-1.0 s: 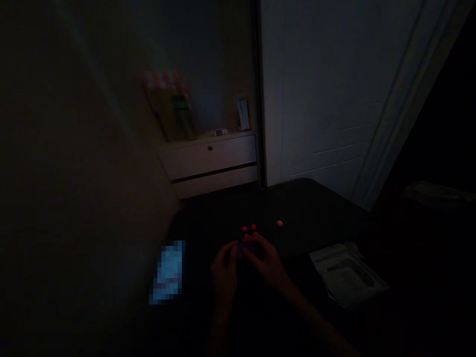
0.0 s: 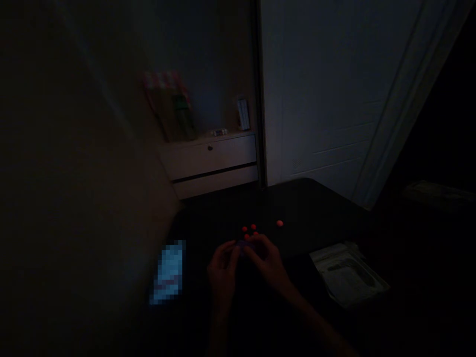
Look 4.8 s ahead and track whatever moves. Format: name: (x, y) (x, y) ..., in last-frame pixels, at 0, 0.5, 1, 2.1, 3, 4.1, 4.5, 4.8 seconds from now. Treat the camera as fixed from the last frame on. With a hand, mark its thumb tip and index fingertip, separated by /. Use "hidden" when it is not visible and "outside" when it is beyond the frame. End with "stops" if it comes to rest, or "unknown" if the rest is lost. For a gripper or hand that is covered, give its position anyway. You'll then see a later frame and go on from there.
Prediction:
left hand: (238, 247)/(234, 243) (240, 249)/(240, 244) (236, 247)/(238, 244) (240, 251)/(243, 240) (244, 257)/(246, 238) (241, 248)/(240, 241) stops

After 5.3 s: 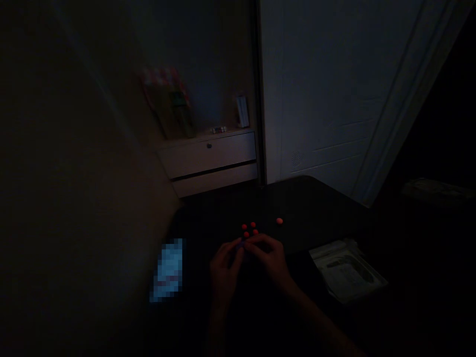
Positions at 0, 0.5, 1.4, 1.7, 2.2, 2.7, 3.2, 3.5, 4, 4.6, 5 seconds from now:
purple clay disc: (244, 244) (239, 245) (241, 246) (242, 245) (243, 243) (242, 238) (246, 224) (248, 221) (250, 217) (255, 215) (257, 216)
left hand: (242, 249)/(241, 241) (239, 246)/(234, 238) (235, 245)/(233, 240) (237, 245)/(234, 241) (241, 244)/(241, 246) (239, 242)/(234, 238) (244, 224)/(241, 223) (244, 222)/(244, 218) (241, 227)/(242, 220) (246, 224)/(245, 224) (245, 218)/(242, 218)
right hand: (246, 244)/(247, 244) (247, 242)/(244, 236) (246, 244)/(245, 237) (245, 244)/(244, 237) (245, 245)/(244, 236) (247, 243)/(246, 230) (249, 227)/(244, 217) (251, 223)/(246, 218) (257, 214)/(254, 215) (259, 217)/(256, 214) (260, 218)/(259, 216)

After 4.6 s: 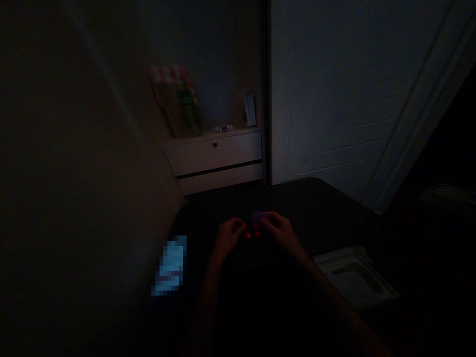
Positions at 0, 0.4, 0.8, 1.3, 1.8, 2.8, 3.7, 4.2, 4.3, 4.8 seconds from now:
purple clay disc: (257, 217) (259, 218) (265, 219) (250, 233) (249, 233) (234, 234) (230, 239) (239, 241) stops
small red clay ball: (244, 226) (244, 220) (241, 220) (232, 235) (234, 241) hidden (254, 239) (250, 241) stops
left hand: (247, 225)/(247, 225) (246, 220)/(244, 219) (241, 216)/(245, 221) (232, 225)/(236, 234) (249, 236)/(246, 240) (236, 231)/(239, 233) (227, 239)/(228, 238) (245, 245)/(238, 238) stops
right hand: (260, 219)/(258, 216) (261, 220)/(262, 218) (261, 223)/(264, 218) (253, 234)/(252, 225) (252, 235)/(251, 230) (245, 250)/(241, 240) (252, 241)/(253, 239) (250, 244)/(248, 237) stops

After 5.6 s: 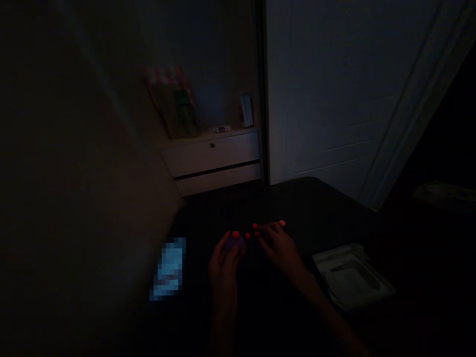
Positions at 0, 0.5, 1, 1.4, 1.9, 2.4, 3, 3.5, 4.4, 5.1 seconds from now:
purple clay disc: (234, 244) (234, 242) (236, 246) (236, 248) (237, 247) stops
small red clay ball: (257, 233) (250, 236) (247, 242) (246, 241) (246, 240) (249, 240) (249, 238) (246, 240) (250, 242) (244, 240)
left hand: (236, 243)/(229, 233) (240, 243)/(229, 233) (244, 246)/(231, 237) (244, 248)/(230, 240) (241, 247)/(232, 240) stops
right hand: (260, 236)/(255, 228) (250, 238)/(248, 232) (247, 242)/(244, 238) (247, 243)/(242, 237) (246, 248)/(243, 234) (248, 245)/(244, 239) (248, 246)/(245, 234) (253, 243)/(248, 239) (252, 242)/(249, 238) (254, 241)/(251, 236)

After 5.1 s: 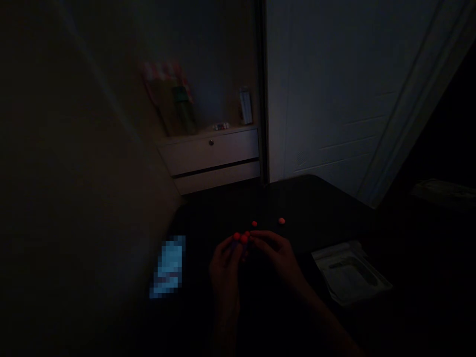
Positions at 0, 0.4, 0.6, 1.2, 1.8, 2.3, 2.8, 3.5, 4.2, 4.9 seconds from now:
purple clay disc: (239, 245) (239, 243) (234, 242) (233, 243) (235, 242) (234, 243) (232, 242) stops
small red clay ball: (237, 236) (233, 233) (227, 234) (225, 239) (228, 240) (227, 240) (225, 238) (219, 240) (224, 240) (223, 241)
small red clay ball: (254, 223) (250, 230) (248, 233) (240, 244) (241, 243) (239, 244) (239, 243) (235, 240) (237, 237) (237, 236)
small red clay ball: hidden (247, 233) (247, 233) (247, 233) (247, 233) (247, 233) (247, 233) (247, 234) (240, 239) (233, 244)
small red clay ball: (244, 238) (241, 232) (234, 231) (231, 233) (234, 234) (233, 234) (232, 233) (225, 235) stops
left hand: (242, 242)/(233, 237) (234, 241)/(228, 239) (231, 242)/(221, 238) (232, 244)/(218, 240) (235, 246)/(220, 239) (233, 245)/(221, 240) stops
right hand: (254, 239)/(250, 234) (259, 228)/(247, 220) (255, 225)/(247, 220) (242, 246)/(238, 240) (243, 246)/(238, 242) (244, 248)/(235, 239) (250, 240)/(242, 230) (246, 235)/(243, 227) (237, 249)/(230, 244) (238, 252)/(229, 243)

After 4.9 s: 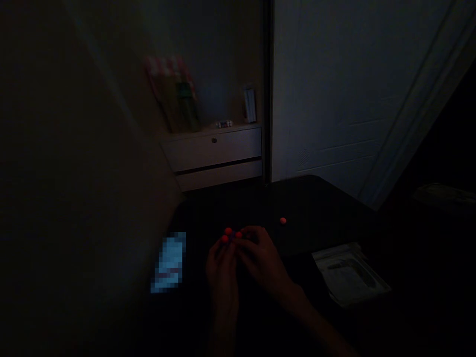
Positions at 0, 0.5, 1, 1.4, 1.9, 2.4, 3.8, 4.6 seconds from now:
purple clay disc: (231, 238) (232, 239) (239, 236) (240, 237) (247, 229) (248, 236) (249, 235) hidden
small red clay ball: (225, 239) (224, 239) (232, 235) (239, 230) hidden hidden hidden hidden
small red clay ball: (239, 234) (238, 235) (245, 235) (249, 236) hidden hidden hidden hidden
small red clay ball: (235, 242) (235, 244) (241, 242) (247, 241) hidden hidden hidden hidden
small red clay ball: (228, 232) (228, 232) (236, 229) (242, 227) hidden hidden hidden hidden
left hand: (232, 244)/(224, 237) (233, 244)/(225, 237) (233, 241)/(230, 235) (239, 239)/(233, 233) (249, 234)/(245, 228) (253, 239)/(252, 229) (257, 238)/(257, 228) (276, 217)/(260, 210)
right hand: (240, 250)/(231, 241) (253, 239)/(244, 231) (246, 245)/(244, 228) (243, 247)/(244, 228) (276, 223)/(275, 209) (283, 223)/(278, 214) (282, 224)/(277, 220) (284, 223)/(279, 219)

